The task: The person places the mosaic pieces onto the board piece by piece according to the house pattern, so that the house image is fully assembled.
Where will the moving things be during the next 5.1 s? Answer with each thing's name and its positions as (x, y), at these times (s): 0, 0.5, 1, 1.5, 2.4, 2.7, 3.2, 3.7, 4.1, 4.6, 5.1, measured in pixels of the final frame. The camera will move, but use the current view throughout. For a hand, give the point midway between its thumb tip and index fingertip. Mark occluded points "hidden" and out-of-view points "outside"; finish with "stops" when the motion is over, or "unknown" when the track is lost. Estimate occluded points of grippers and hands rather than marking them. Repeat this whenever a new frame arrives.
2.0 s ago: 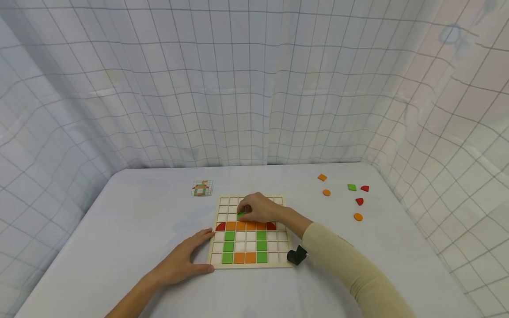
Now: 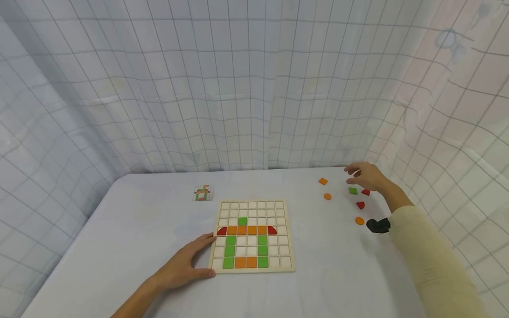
green square tile: (353, 191) (353, 190) (352, 189) (348, 182) (312, 182) (296, 189) (275, 202) (258, 214) (254, 219) stops
right hand: (336, 176) (345, 190) (344, 189) (339, 182) (304, 184) (288, 190) (266, 202) (249, 215) (245, 220) (242, 220) (249, 214)

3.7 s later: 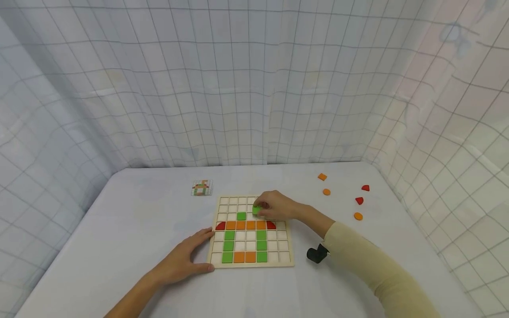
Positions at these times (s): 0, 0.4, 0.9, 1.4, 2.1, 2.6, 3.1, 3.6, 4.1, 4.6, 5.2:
red quarter-circle tile: (360, 201) (360, 201) (360, 201) (360, 201) (360, 201) (360, 201) (360, 202) (361, 198) (358, 196) (326, 186) (288, 186)
right hand: (248, 211) (243, 215) (241, 216) (248, 210) (286, 189) (322, 186) (347, 196) (348, 198) (347, 198) (317, 188) (279, 189)

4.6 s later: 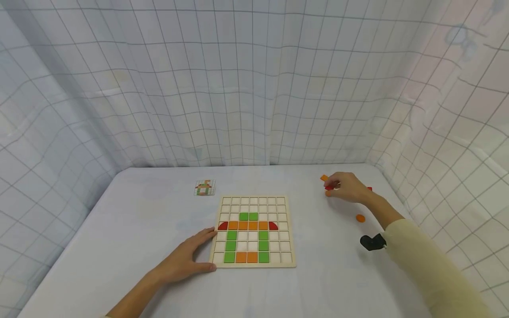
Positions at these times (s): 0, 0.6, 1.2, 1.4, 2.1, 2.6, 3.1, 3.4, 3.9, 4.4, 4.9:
red quarter-circle tile: (329, 187) (291, 187) (264, 195) (257, 198) (236, 212) (232, 216) stops
right hand: (319, 190) (282, 190) (254, 197) (247, 200) (226, 215) (222, 219) (222, 218) (223, 218) (226, 215) (250, 197) (289, 171)

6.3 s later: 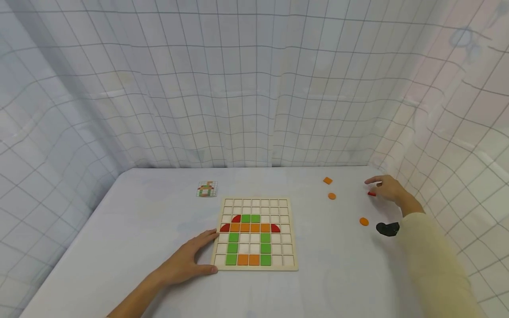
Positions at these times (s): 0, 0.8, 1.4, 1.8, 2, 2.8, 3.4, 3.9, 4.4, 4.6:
red quarter-circle tile: (371, 193) (373, 190) (365, 182) (339, 176) (327, 174) (291, 185) (276, 195) (267, 208) (264, 216) (264, 216)
right hand: (360, 187) (362, 193) (352, 184) (328, 178) (316, 177) (280, 189) (265, 199) (255, 214) (252, 221) (253, 220)

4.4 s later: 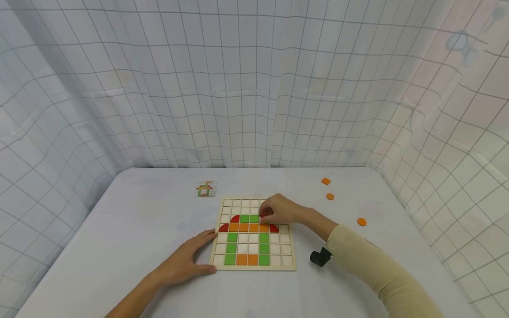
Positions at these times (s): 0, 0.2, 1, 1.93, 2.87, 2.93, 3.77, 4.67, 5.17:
orange square tile: (326, 181) (326, 181) (326, 181) (326, 181) (326, 181) (326, 181) (326, 180) (325, 166) (303, 163)
right hand: (251, 221) (252, 220) (255, 217) (280, 184) (314, 171) (315, 172) (319, 180) (316, 166) (295, 165)

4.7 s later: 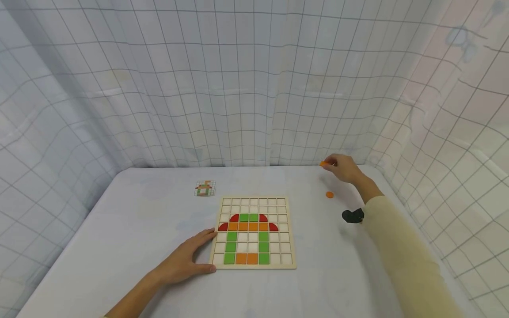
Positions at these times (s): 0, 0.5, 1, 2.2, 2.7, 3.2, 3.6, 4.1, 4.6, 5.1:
orange square tile: (324, 164) (302, 162) (284, 173) (255, 206) stops
right hand: (316, 164) (294, 164) (276, 174) (246, 207) (245, 208) (245, 209) (255, 199) (289, 187) (330, 196) (356, 214)

